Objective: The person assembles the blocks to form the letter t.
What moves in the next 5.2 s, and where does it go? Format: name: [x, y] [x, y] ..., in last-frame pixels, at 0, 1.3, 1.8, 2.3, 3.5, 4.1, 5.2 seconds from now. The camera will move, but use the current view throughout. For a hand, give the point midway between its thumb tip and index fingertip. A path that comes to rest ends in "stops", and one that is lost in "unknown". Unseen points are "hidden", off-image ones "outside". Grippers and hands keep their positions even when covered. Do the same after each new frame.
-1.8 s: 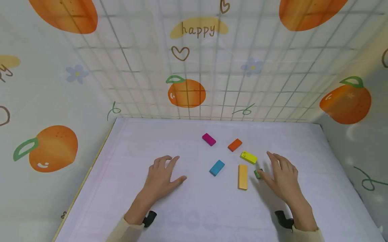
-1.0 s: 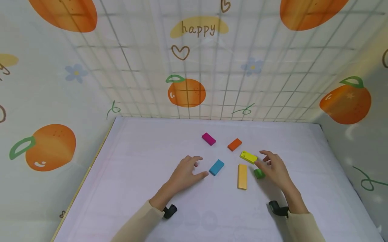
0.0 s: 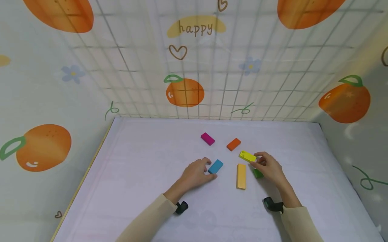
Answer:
blue block: [216, 167] [215, 166] [215, 166] [212, 165] [195, 162] [186, 161] [178, 160]
bright yellow block: [247, 157] [248, 157] [248, 157] [248, 157] [235, 157] [227, 157] [216, 158]
left hand: [212, 170] [212, 170] [211, 169] [207, 167] [191, 162] [181, 161] [174, 160]
right hand: [251, 159] [250, 159] [250, 160] [251, 159] [239, 159] [230, 159] [220, 159]

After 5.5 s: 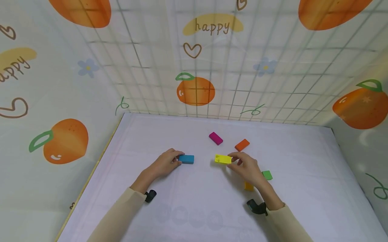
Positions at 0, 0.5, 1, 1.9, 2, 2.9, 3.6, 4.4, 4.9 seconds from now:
bright yellow block: [223, 159] [218, 160] [211, 163] [204, 161] stops
right hand: [227, 161] [222, 161] [215, 163] [207, 160] [207, 160] [205, 162] [204, 162] [205, 161] [214, 158]

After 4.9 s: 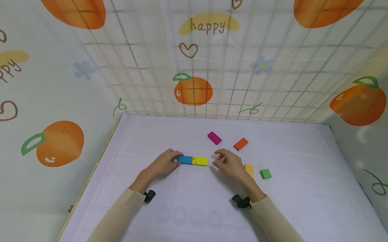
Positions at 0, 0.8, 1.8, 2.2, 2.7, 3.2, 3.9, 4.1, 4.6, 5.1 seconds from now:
dark orange block: [241, 144] [241, 144] [241, 144] [241, 144] [241, 143] [241, 144] [236, 143] [233, 143] [225, 142] [217, 143]
right hand: [212, 158] [231, 149] [245, 141] [243, 144] [242, 145] [242, 145] [236, 144] [234, 144] [226, 143] [217, 143]

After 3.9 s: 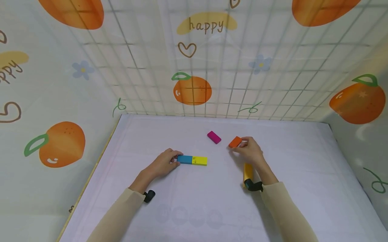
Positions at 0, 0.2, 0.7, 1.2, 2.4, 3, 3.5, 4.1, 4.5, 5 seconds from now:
dark orange block: [235, 143] [232, 142] [225, 142] [216, 142] [197, 147] [194, 148] stops
right hand: [236, 143] [233, 143] [225, 143] [217, 143] [197, 148] [195, 149] [194, 150] [194, 150] [194, 149] [196, 148]

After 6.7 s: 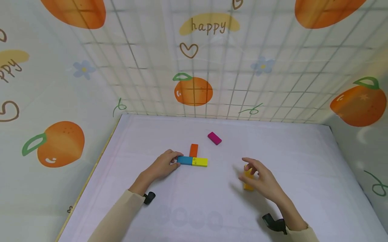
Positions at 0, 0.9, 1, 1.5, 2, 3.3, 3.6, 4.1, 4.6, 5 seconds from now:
long pale orange block: [248, 179] [248, 179] [248, 179] [248, 176] [248, 176] [233, 177] [229, 178] [222, 177] [211, 175] [202, 175]
right hand: [239, 168] [249, 175] [249, 176] [249, 178] [249, 177] [232, 178] [228, 178] [221, 177] [211, 175] [202, 174]

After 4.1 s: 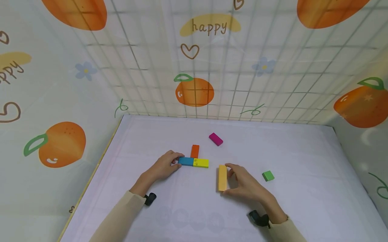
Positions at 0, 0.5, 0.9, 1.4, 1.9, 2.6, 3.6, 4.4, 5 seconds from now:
long pale orange block: [222, 178] [212, 177] [203, 176] [195, 176] [192, 178] stops
right hand: [223, 178] [212, 176] [203, 175] [196, 178] [192, 178] [191, 178] [193, 177] [212, 172] [234, 173]

